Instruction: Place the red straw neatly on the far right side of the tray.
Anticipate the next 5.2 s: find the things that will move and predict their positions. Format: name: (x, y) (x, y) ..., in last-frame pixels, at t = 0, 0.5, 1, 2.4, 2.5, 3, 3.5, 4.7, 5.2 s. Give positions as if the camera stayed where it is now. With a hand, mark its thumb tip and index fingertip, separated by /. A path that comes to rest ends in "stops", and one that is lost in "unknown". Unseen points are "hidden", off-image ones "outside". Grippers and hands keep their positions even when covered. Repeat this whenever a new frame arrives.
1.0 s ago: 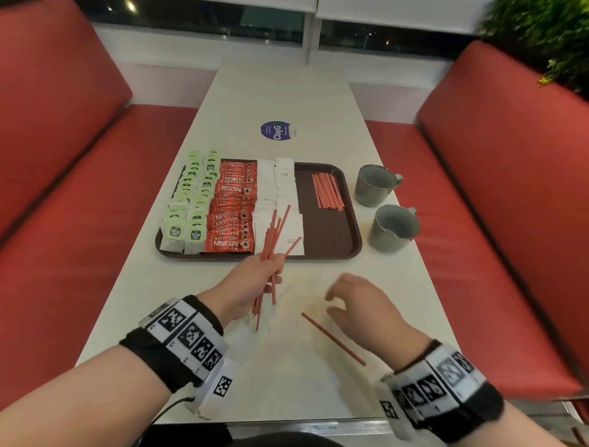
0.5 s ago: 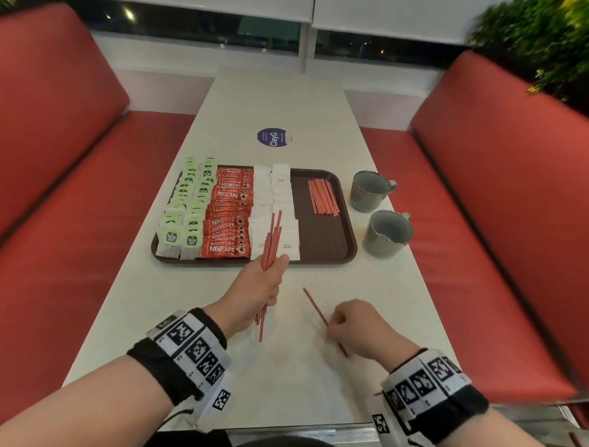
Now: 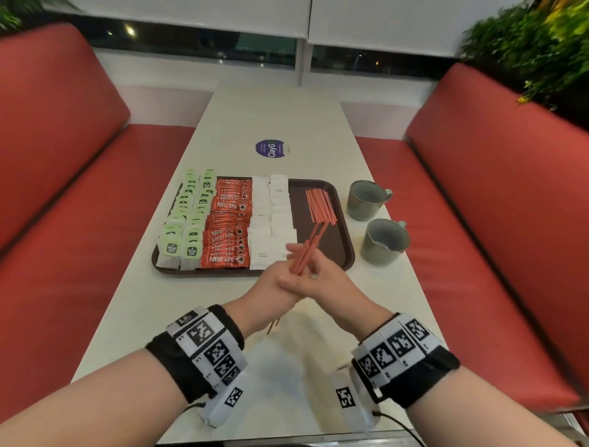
bunch of red straws: (298, 267) (309, 237) (281, 237) (311, 192) (311, 192) (317, 194) (314, 204) (310, 201) (316, 205)
left hand: (315, 271)/(321, 278) (298, 284)/(298, 279) (266, 245)/(285, 243) (300, 168)/(316, 183) (299, 169)/(318, 183) (306, 170)/(321, 188) (299, 173)/(317, 193) (245, 173)/(272, 197) unknown
right hand: (275, 276)/(281, 252) (302, 208)/(291, 235) (258, 218)/(261, 227) (315, 196)/(317, 199) (317, 194)/(319, 198) (317, 192)/(320, 195) (326, 200)/(323, 207) (310, 219)/(318, 205) unknown

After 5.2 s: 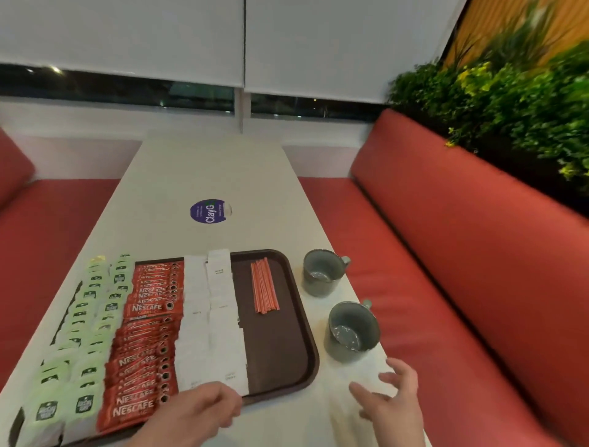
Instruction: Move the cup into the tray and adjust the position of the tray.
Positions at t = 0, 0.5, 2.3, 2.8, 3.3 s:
gray cup: (352, 332) hidden (338, 308) stops

